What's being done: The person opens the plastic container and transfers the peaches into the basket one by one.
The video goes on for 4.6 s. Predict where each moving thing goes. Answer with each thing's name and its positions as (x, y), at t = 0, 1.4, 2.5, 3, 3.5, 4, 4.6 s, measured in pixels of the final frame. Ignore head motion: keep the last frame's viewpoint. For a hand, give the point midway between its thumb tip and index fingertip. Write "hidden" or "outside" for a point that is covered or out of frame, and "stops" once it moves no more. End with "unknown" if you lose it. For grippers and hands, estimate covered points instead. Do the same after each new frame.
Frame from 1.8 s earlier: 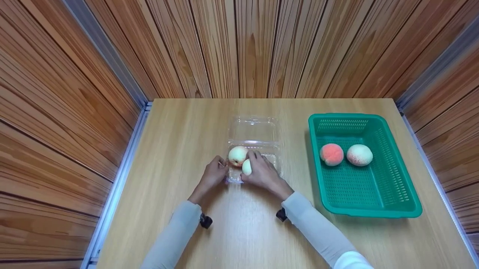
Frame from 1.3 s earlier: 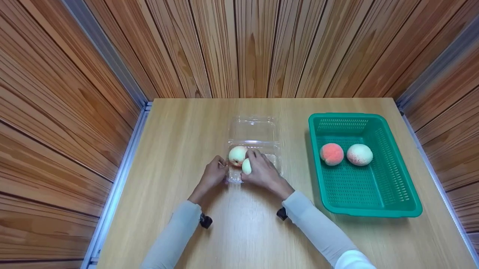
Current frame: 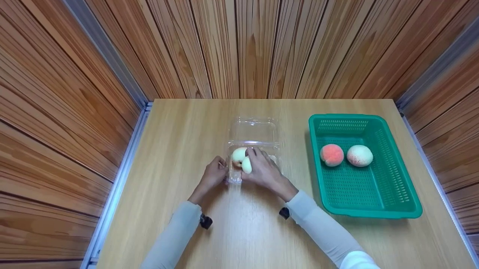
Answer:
pale yellow and pink peach: (251, 164) (254, 160) (260, 155) (265, 152) (270, 150) (274, 148) (280, 145)
right hand: (246, 165) (249, 160) (257, 155) (262, 153) (266, 149) (270, 147) (276, 145)

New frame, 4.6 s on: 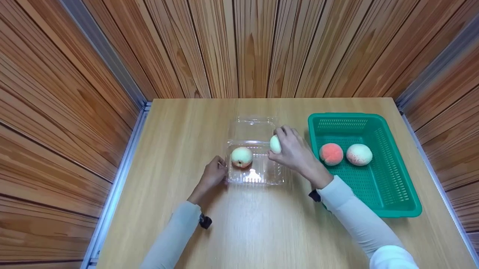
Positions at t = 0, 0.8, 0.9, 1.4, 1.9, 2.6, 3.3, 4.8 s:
pale yellow and pink peach: (279, 144) (289, 141) (289, 140) (294, 140) (298, 139) (304, 138) (312, 136) (328, 129)
right hand: (275, 144) (285, 141) (286, 141) (289, 140) (295, 139) (301, 137) (309, 136) (327, 127)

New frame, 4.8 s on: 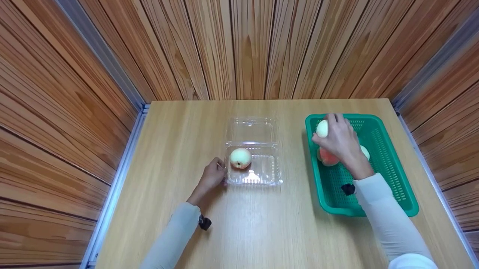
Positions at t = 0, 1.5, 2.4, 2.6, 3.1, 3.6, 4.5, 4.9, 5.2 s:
pale yellow and pink peach: (326, 129) (335, 127) (339, 127) (340, 127) stops
right hand: (324, 128) (333, 126) (337, 126) (337, 126) (339, 126) (340, 126) stops

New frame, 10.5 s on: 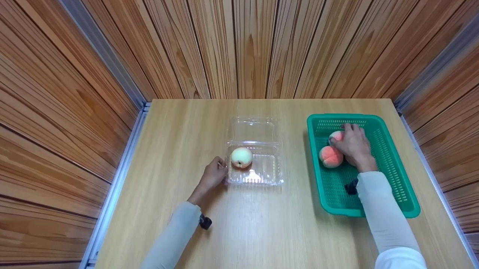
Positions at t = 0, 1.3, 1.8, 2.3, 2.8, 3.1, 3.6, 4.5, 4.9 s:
right hand: (340, 132) (335, 130) (332, 130) (328, 130) (324, 129) (321, 130) (315, 131) (303, 135) (299, 136)

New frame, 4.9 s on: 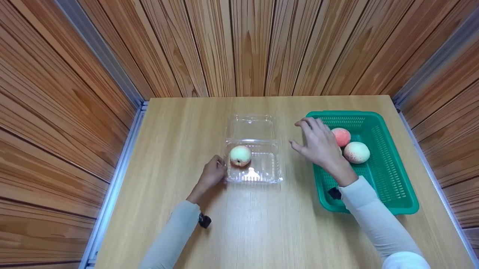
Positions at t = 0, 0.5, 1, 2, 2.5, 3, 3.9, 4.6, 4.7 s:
right hand: (297, 134) (290, 135) (285, 135) (273, 135) (270, 136) (265, 137) (254, 140) (248, 144) (247, 145)

